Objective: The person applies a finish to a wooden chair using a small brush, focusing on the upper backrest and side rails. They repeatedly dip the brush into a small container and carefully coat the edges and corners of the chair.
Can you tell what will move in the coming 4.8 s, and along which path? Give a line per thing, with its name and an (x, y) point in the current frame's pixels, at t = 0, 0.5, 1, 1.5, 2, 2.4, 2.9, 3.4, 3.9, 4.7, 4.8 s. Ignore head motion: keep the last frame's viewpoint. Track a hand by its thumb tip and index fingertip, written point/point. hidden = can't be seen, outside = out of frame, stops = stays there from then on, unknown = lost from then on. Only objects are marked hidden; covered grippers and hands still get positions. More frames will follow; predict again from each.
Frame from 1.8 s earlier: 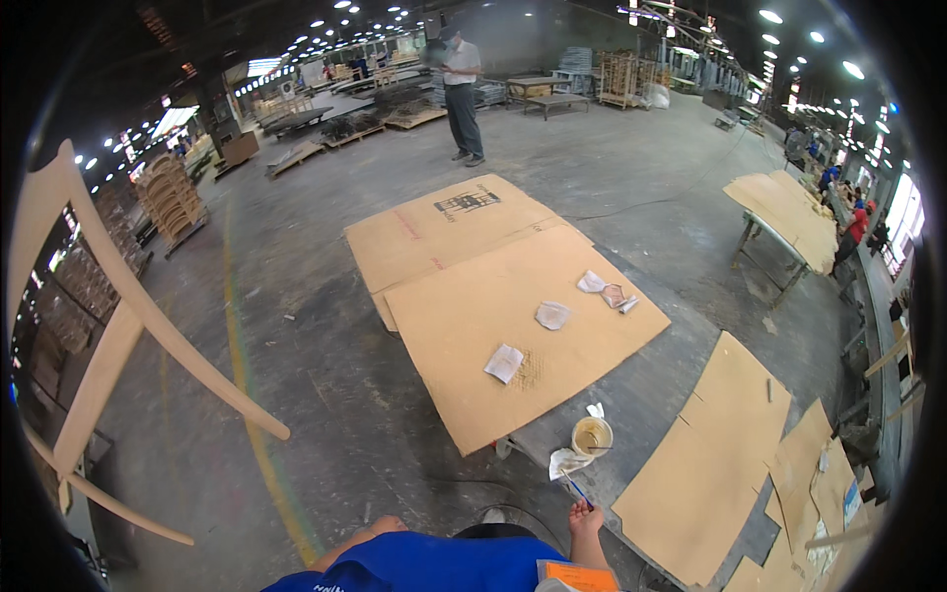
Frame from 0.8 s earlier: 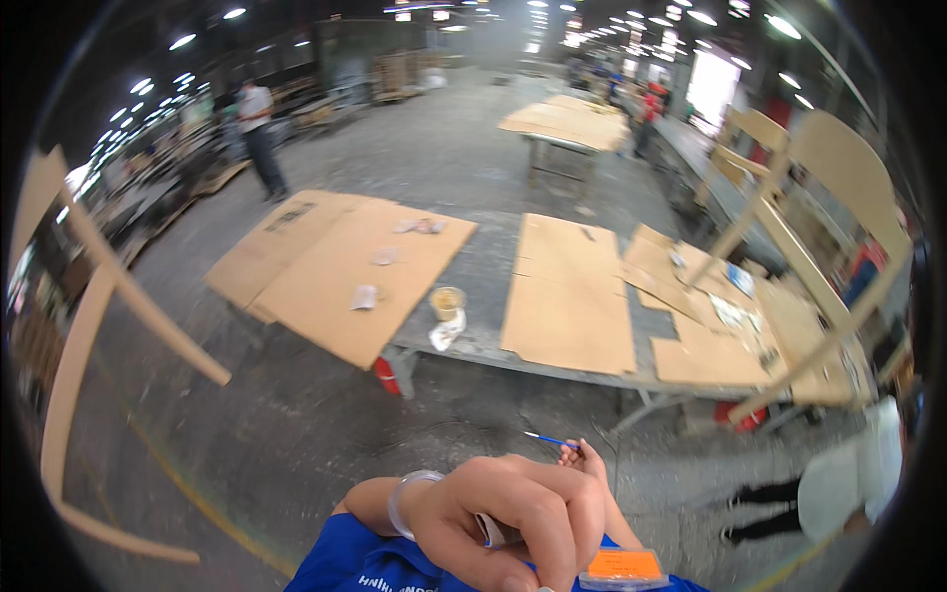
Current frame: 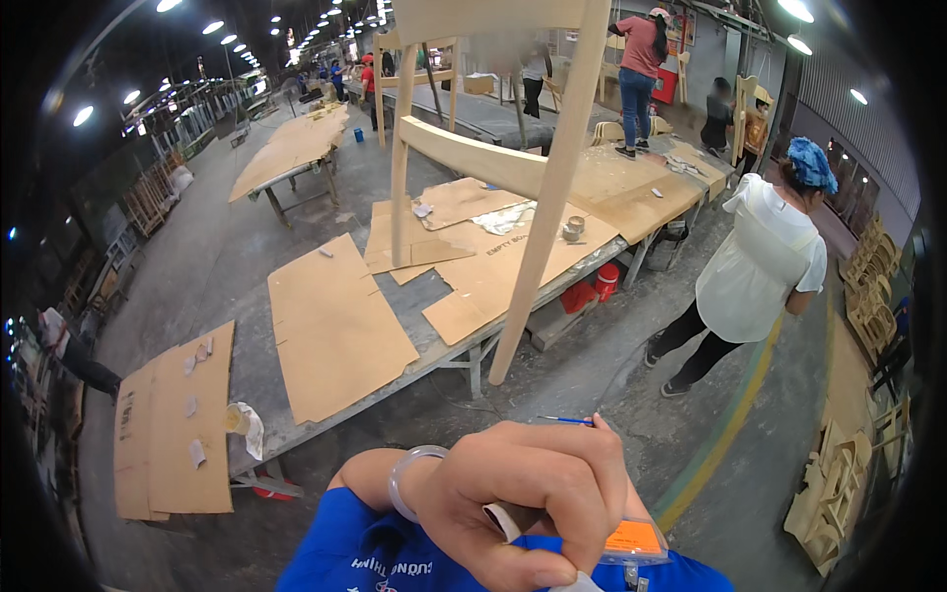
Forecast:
small blue paintbrush: (573, 420) (625, 328) (673, 122) (659, 68) (584, 150) (559, 194) (540, 216) (507, 90) (480, 14) stops
wooden chair back frame: (488, 22) (488, 22) (472, 19) (460, 20) (376, 32) (298, 53) (303, 47) (329, 40) (334, 41) (328, 46) (328, 46)
small folded sandpaper piece: (506, 519) (459, 345) (470, 171) (473, 114) (430, 113) (368, 130) (363, 136) hidden hidden hidden hidden
left hand: outside/(558, 564) (529, 344)/(547, 340) (556, 176)/(531, 143) (550, 141)/(532, 123) (497, 131)/(471, 123) (428, 131)/(408, 127) (419, 143)/(397, 138) (446, 151)/(419, 142) (451, 167)/(421, 156) (443, 169)/(414, 158) (442, 169)/(415, 158)
right hand: (598, 412)/(587, 419) (645, 336)/(631, 325) (693, 129)/(676, 110) (673, 72)/(659, 64) (592, 147)/(583, 144) (561, 189)/(554, 192) (541, 210)/(536, 215) (502, 89)/(495, 86) (475, 11)/(464, 10) (467, 9)/(458, 9) (467, 8)/(457, 9)

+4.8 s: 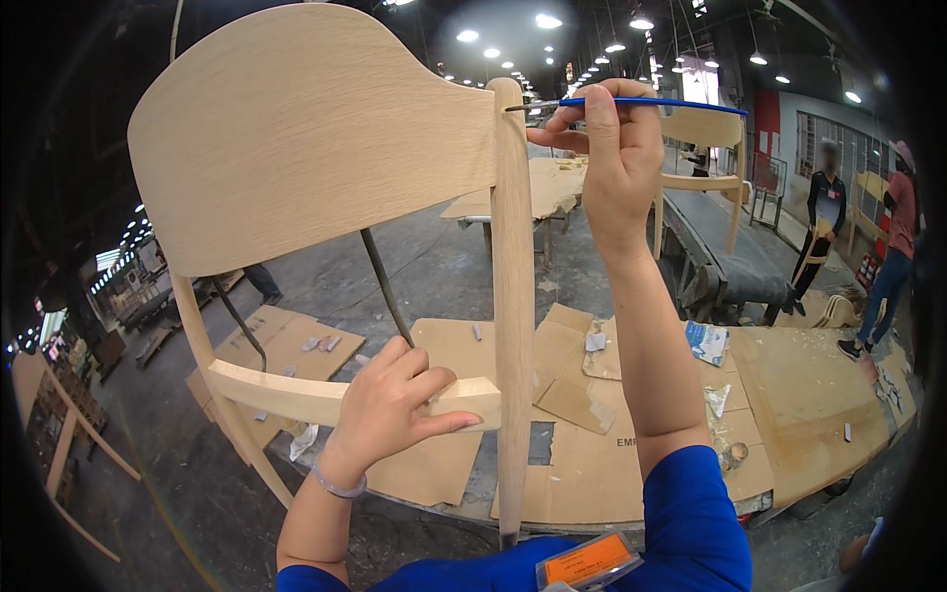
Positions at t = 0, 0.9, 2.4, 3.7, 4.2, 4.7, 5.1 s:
small blue paintbrush: (627, 102) (613, 99) (588, 107) (569, 106) (560, 107) (550, 104) (539, 105)
wooden chair back frame: (318, 178) (317, 183) (313, 197) (304, 197) (301, 199) (295, 200) (291, 202)
left hand: (472, 423)/(442, 386) (474, 426)/(442, 382) (463, 422)/(431, 386) (457, 417)/(426, 379) (452, 414)/(421, 378) (447, 413)/(415, 376) (442, 411)/(411, 375)
right hand: (597, 91)/(584, 90) (582, 91)/(572, 90) (564, 98)/(553, 97) (543, 101)/(533, 97) (535, 102)/(527, 99) (523, 101)/(515, 98) (512, 102)/(505, 99)

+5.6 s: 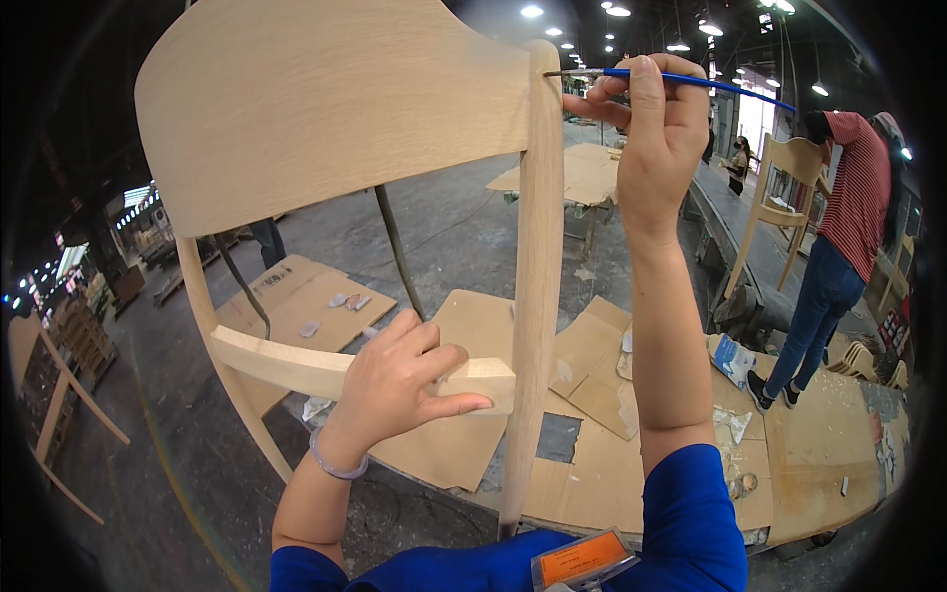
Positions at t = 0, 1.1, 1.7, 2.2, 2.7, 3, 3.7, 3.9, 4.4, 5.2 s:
small blue paintbrush: (672, 77) (637, 216) (572, 421) (573, 468) (586, 449) (607, 431) (639, 302) (634, 234) (594, 99) (552, 58)
wooden chair back frame: (337, 139) (314, 138) (311, 151) (299, 157) (309, 145) (317, 139) (311, 139) (309, 141) (306, 145) (299, 147)
left hand: (483, 409)/(454, 362) (463, 403)/(431, 357) (443, 389)/(409, 352) (420, 377)/(388, 345) (434, 369)/(399, 334) (454, 362)/(419, 327) (454, 349)/(418, 320) (450, 354)/(413, 326) (446, 357)/(407, 329) (441, 359)/(406, 327)
right hand: (644, 64)/(629, 61) (618, 201)/(610, 189) (569, 417)/(556, 408) (581, 464)/(565, 458) (589, 442)/(568, 433) (613, 426)/(591, 421) (637, 295)/(622, 288) (627, 228)/(615, 212) (541, 86)/(535, 80) (493, 61)/(494, 61)

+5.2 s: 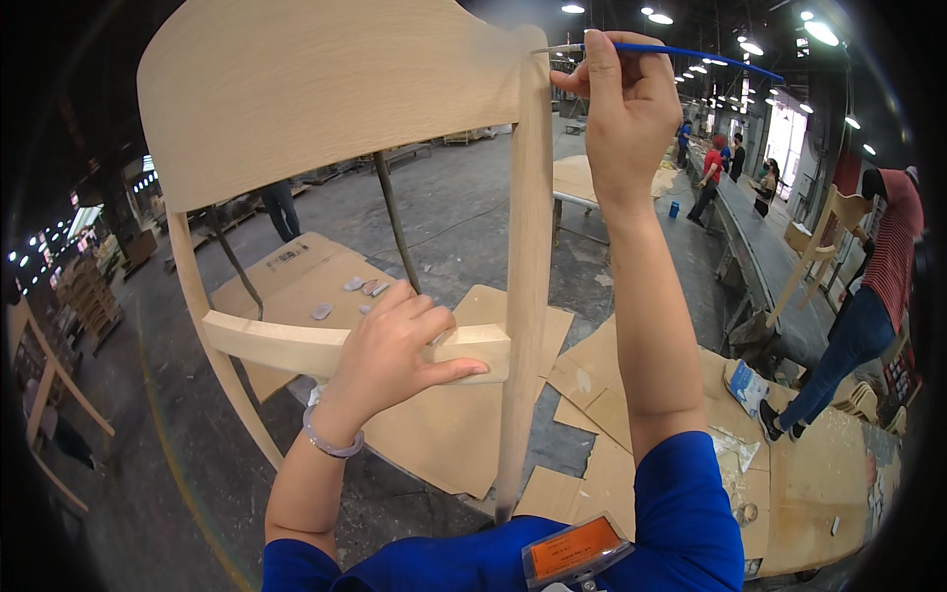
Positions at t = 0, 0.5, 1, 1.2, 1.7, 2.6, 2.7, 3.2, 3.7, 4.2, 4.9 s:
small blue paintbrush: (658, 50) (646, 44) (640, 42) (634, 40) (635, 42) (617, 33) (614, 32) (600, 29) (597, 27) (584, 27) (560, 21)
wooden chair back frame: (333, 111) (327, 113) (327, 116) (324, 117) (324, 118) (320, 118) (318, 118) (309, 119) (306, 119) (304, 119) (294, 119)
left hand: (479, 376)/(441, 335) (475, 374)/(437, 335) (475, 377)/(435, 338) (473, 375)/(434, 336) (471, 376)/(432, 336) (460, 366)/(423, 331) (461, 368)/(425, 331) (452, 365)/(414, 327) (450, 358)/(410, 328) (444, 359)/(407, 323) (433, 348)/(395, 319)
right hand: (591, 39)/(588, 40) (576, 38)/(575, 39) (573, 39)/(569, 40) (569, 39)/(566, 42) (570, 40)/(565, 42) (548, 25)/(545, 32) (550, 24)/(547, 31) (535, 26)/(533, 33) (531, 25)/(527, 32) (518, 26)/(517, 35) (498, 24)/(496, 31)

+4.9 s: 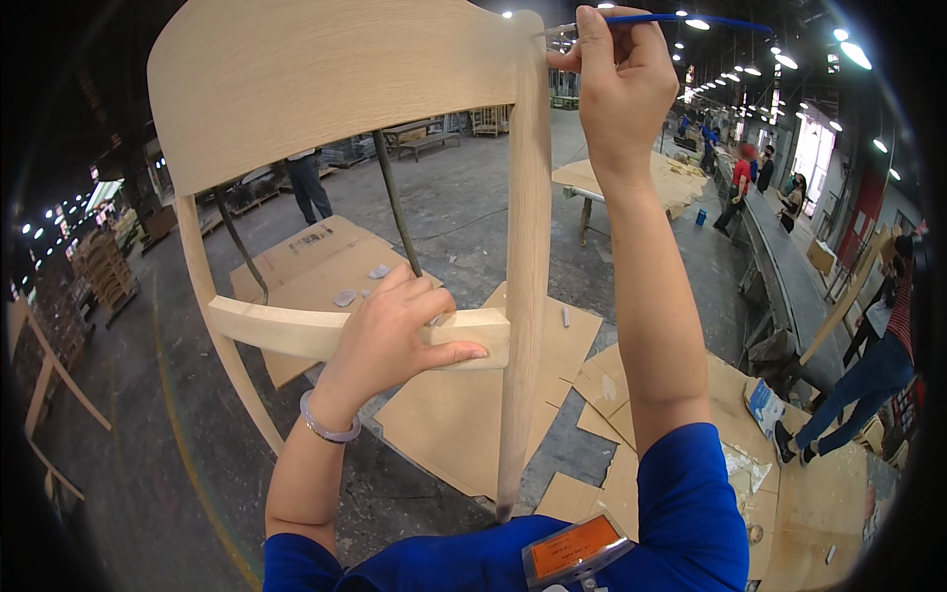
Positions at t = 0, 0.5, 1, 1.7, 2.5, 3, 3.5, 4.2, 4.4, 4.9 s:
small blue paintbrush: (654, 18) (635, 14) (623, 14) (617, 9) outside outside outside (483, 43) (451, 43) (470, 50)
wooden chair back frame: (336, 92) (332, 94) (327, 95) (322, 93) (311, 93) (308, 94) (306, 92) (298, 99) (295, 101) (273, 100)
left hand: (480, 358)/(439, 323) (472, 355)/(434, 318) (465, 354)/(430, 315) (460, 348)/(425, 311) (452, 337)/(417, 303) (446, 330)/(409, 301) (440, 325)/(407, 293) (427, 291)/(387, 274) (426, 285)/(387, 267) (408, 272)/(377, 255)
right hand: (587, 10)/(581, 17) (567, 7)/(564, 17) (557, 10)/(557, 20) (550, 4)/(548, 12) (524, 2)/(523, 11) outside/(513, 9) outside/(508, 10) (458, 35)/(470, 39) (429, 41)/(461, 40) (464, 40)/(484, 47)

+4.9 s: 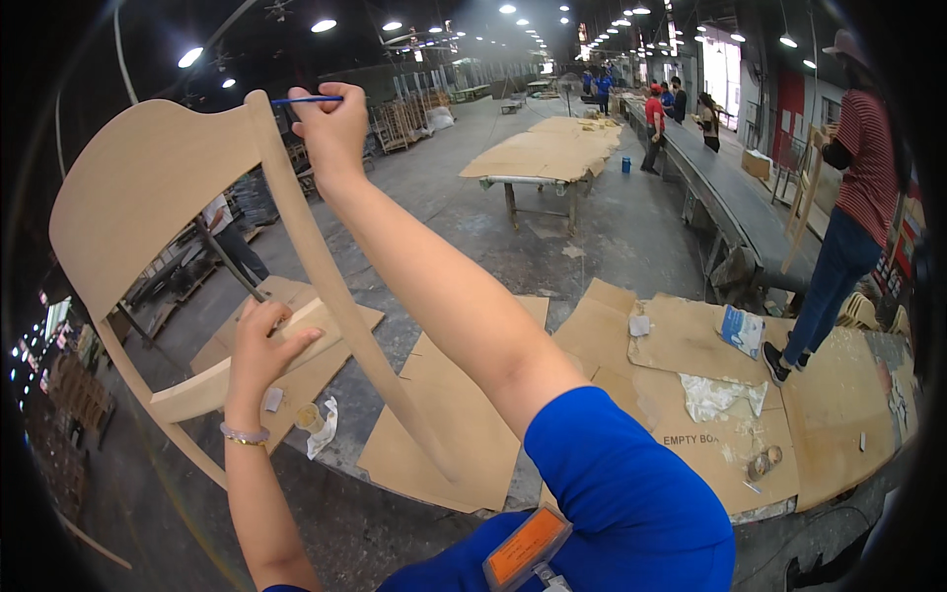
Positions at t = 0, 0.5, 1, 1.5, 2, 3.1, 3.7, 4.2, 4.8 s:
small blue paintbrush: (303, 99) (541, 400) (408, 439) (379, 410) (382, 365) (62, 281) (70, 280) stops
wooden chair back frame: (160, 204) (153, 212) (182, 193) (211, 171) (225, 150) (153, 212) stops
small folded sandpaper piece: hidden hidden (146, 436) (204, 408) hidden hidden hidden hidden hidden
left hand: (317, 335)/(285, 328) (283, 309)/(263, 300) (140, 420)/(139, 416) (204, 397)/(214, 389) (203, 368)/(203, 346) (159, 394)/(158, 374) stops
right hand: (292, 92)/(319, 89) (522, 374)/(517, 382) (388, 398)/(395, 377) (366, 382)/(382, 368) (357, 328)/(397, 285) (57, 283)/(61, 273) (69, 283)/(71, 277) stops

